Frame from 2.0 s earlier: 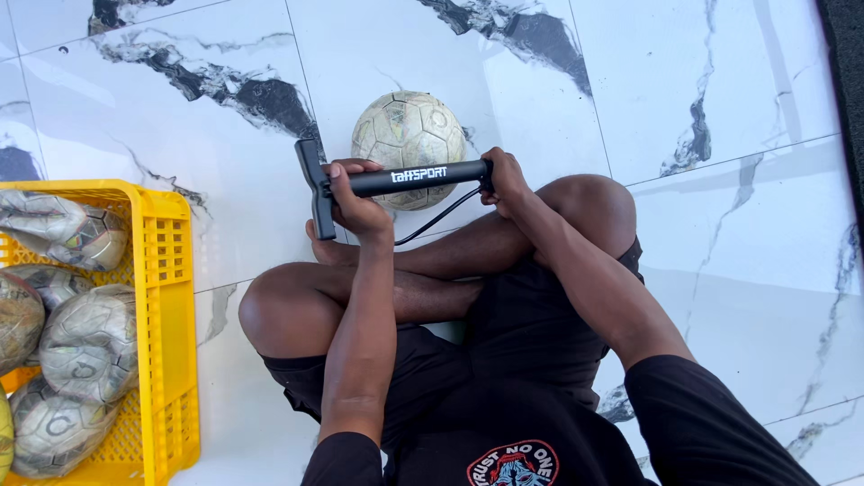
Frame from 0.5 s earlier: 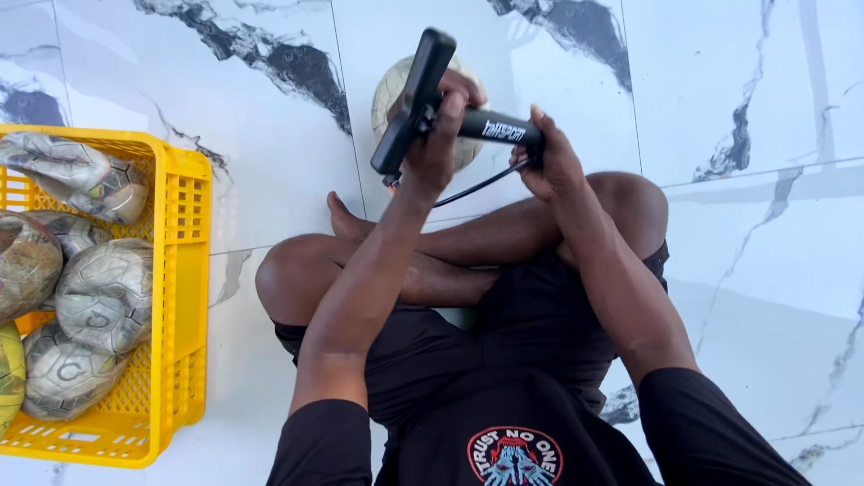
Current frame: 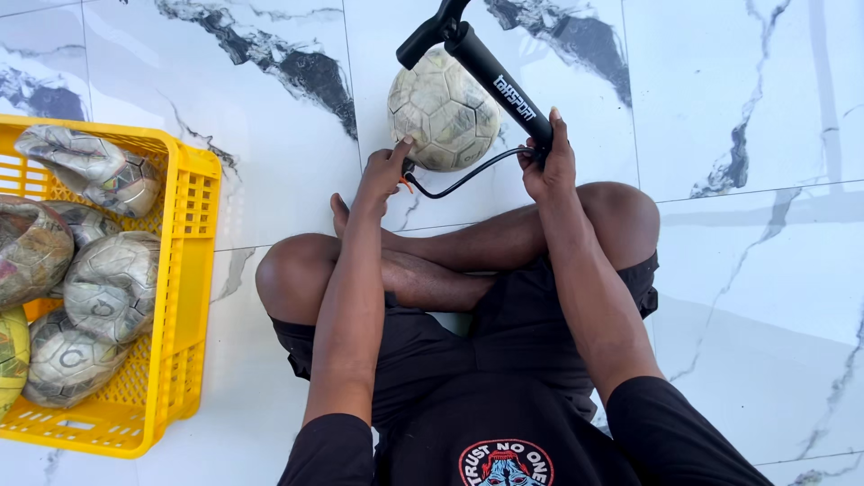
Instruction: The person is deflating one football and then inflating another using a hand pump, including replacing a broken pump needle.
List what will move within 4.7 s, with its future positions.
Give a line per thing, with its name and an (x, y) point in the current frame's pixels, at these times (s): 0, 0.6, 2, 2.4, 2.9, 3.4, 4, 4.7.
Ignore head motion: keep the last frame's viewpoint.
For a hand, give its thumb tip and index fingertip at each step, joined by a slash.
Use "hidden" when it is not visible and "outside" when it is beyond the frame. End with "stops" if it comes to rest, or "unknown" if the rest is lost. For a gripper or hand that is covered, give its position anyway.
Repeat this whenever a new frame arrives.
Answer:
black hand pump with hose: (499, 84) (527, 127) (523, 133) stops
inflated white football: (443, 111) (456, 121) (447, 122) (450, 118) (456, 117) (462, 111) (466, 112) (469, 130)
small metal pump needle: hidden hidden hidden hidden (425, 157) (435, 156) (419, 196) (430, 188)
left hand: (405, 138)/(398, 158) (423, 164)/(420, 167) (426, 158)/(424, 176) (428, 159)/(427, 178) (427, 156)/(423, 168) (431, 158)/(430, 173) (414, 204)/(403, 224) (424, 195)/(421, 211)
right hand: (560, 105)/(543, 128) (558, 133)/(555, 160) (421, 102)/(438, 61) (415, 103)/(432, 63) (414, 104)/(431, 64) (417, 103)/(431, 62) (425, 81)/(443, 47) (436, 156)/(450, 70)

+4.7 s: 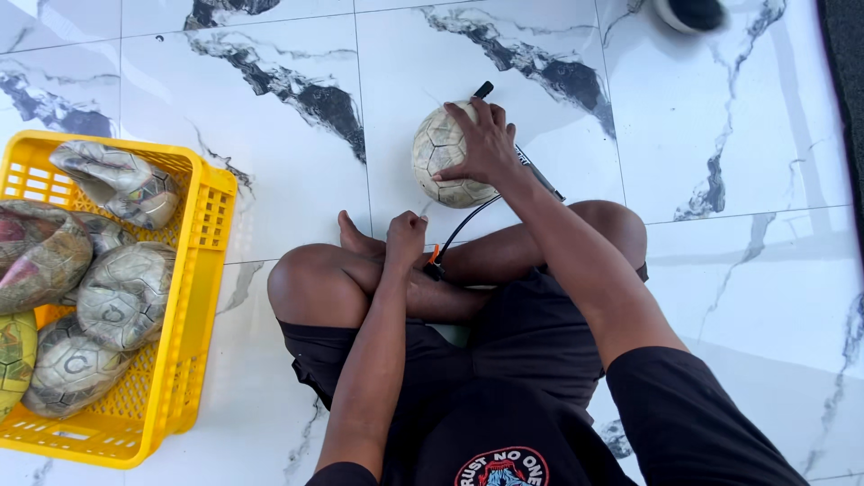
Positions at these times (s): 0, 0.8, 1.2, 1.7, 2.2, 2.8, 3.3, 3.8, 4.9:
inflated white football: (462, 154) (433, 165) (424, 138) outside hidden hidden hidden hidden hidden
deflated white football: (127, 296) (127, 296) (127, 296) (127, 296) (127, 296) (127, 296) (125, 306) (131, 290) (115, 241)
left hand: (420, 216)/(416, 230) (378, 211)/(387, 218) (382, 189)/(387, 198) (434, 204)/(435, 216) (443, 209)/(431, 198) (299, 157)/(292, 146) (173, 273)/(108, 260) (158, 290)/(81, 272) (78, 251)/(53, 272)
right hand: (431, 177)/(445, 102) (471, 164)/(489, 150) (486, 158)/(476, 152) (455, 184)/(449, 186) (454, 203)/(456, 206) (468, 208)/(465, 202) (463, 200)/(460, 195) (473, 199)/(467, 196) (457, 178)/(450, 175)

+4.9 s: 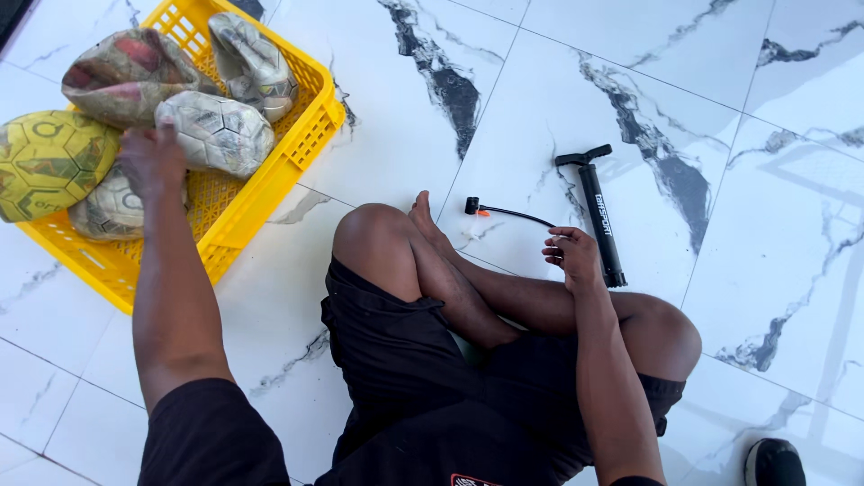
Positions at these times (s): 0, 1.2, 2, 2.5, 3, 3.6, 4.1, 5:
black hand pump with hose: (599, 215) (599, 215) (599, 215) (599, 215) (599, 215) (599, 215) (599, 215) (617, 215)
deflated beige and red football: (135, 78) (512, 153) (590, 253) (560, 254) (576, 258) (573, 245) (548, 247) (622, 245)
deflated white football: (216, 132) (219, 150) stops
left hand: (173, 122)/(139, 129) (442, 151)/(437, 110) (519, 233)/(579, 203) (525, 252)/(516, 213) (535, 260)/(521, 232) (515, 112)/(504, 122) (508, 184)/(512, 170) (572, 221)/(574, 209)
right hand: (552, 239)/(547, 232) (595, 230)/(576, 242) (576, 216)/(564, 211) (612, 224)/(601, 218) (560, 255)/(565, 231) (571, 269)/(565, 255) (532, 265)/(542, 231) (631, 258)/(633, 247)

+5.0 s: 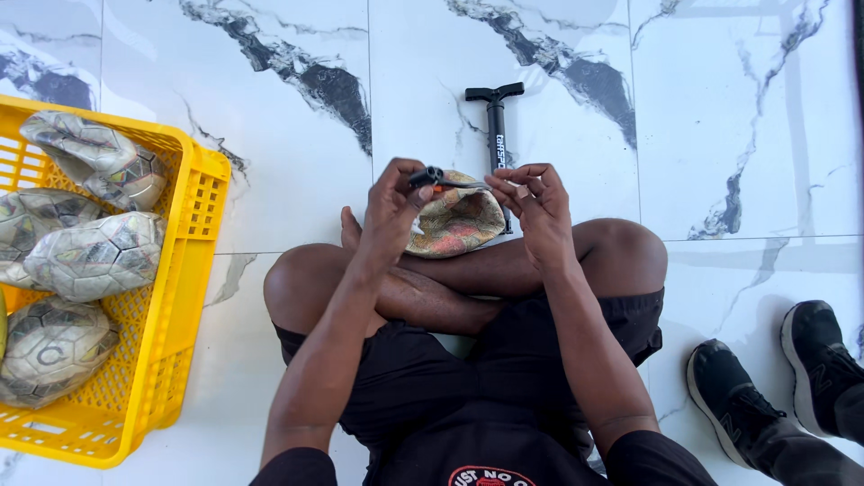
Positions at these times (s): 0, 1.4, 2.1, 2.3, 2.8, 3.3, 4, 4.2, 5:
small metal pump needle: hidden (456, 217) (474, 227) (477, 228) (478, 227) (481, 227) hidden hidden hidden
left hand: (432, 185)/(431, 172) (437, 220)/(441, 209) (450, 231)/(451, 218) (455, 233)/(456, 220) (455, 240)/(452, 224) (458, 242)/(455, 227) (458, 230)/(458, 216) (459, 230)/(458, 216) (453, 223)/(455, 212)
right hand: (518, 189)/(514, 179) (467, 213)/(460, 209) (500, 203)/(484, 228) (501, 204)/(486, 229) (495, 211)/(477, 229) (491, 210)/(480, 229) (500, 206)/(486, 230) (493, 206)/(483, 229) (484, 198)/(477, 227)

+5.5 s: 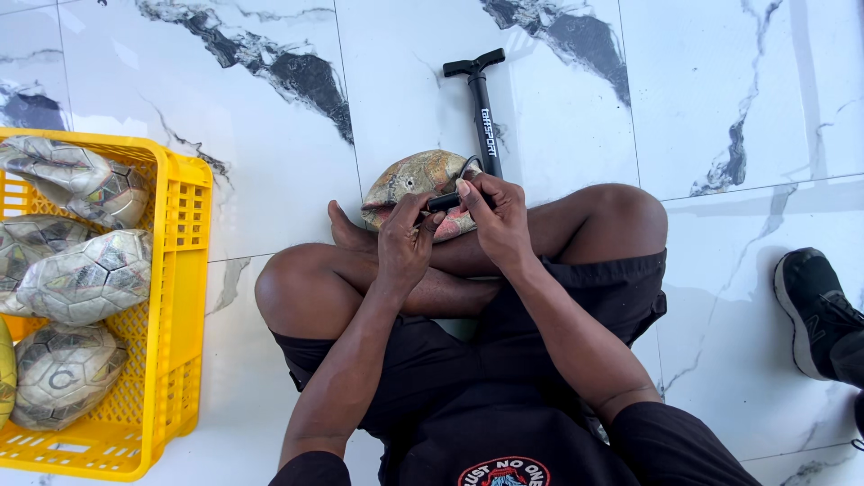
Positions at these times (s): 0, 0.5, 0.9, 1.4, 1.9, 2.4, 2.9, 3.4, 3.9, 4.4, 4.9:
left hand: (442, 208)/(438, 194) (437, 198)/(438, 193) (432, 199)/(434, 197) (436, 201)/(436, 211) (427, 193)/(430, 186) (402, 185)/(405, 179) (424, 193)/(421, 192) (426, 184)/(426, 192) (433, 186)/(431, 193) (428, 182)/(425, 193) (423, 186)/(413, 168)
right hand: (459, 178)/(459, 211) (448, 160)/(438, 179) (421, 176)/(442, 168) (426, 192)/(441, 188) (417, 202)/(439, 189) (417, 207)/(425, 195) (417, 208)/(433, 202) (422, 202)/(439, 195) (431, 195)/(441, 192) (427, 196)/(432, 193) (426, 185)/(419, 168)

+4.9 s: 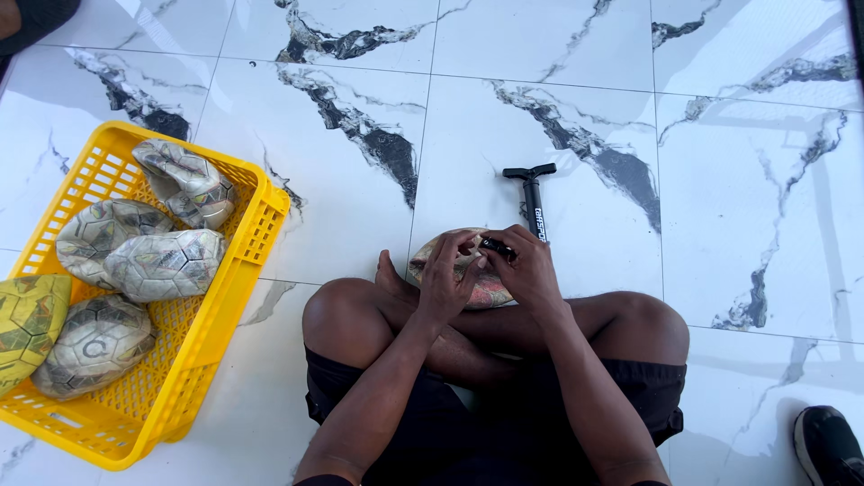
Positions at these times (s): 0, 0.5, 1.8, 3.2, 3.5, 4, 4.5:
black hand pump with hose: (536, 221) (531, 229) (523, 222) (515, 207) stops
deflated beige and red football: (466, 267) (466, 267) (459, 268) (519, 254) (517, 257) stops
left hand: (483, 252)/(478, 236) (477, 250)/(474, 231) (417, 175)/(419, 184) (445, 195)/(448, 196) (459, 201)/(459, 203) (509, 232)/(501, 224) (515, 235)/(502, 226)
right hand: (483, 253)/(481, 238) (460, 230)/(464, 219) (468, 270)/(478, 229) (517, 250)/(529, 217) (515, 251)/(527, 222) (522, 251)/(522, 230) (526, 250)/(524, 231)

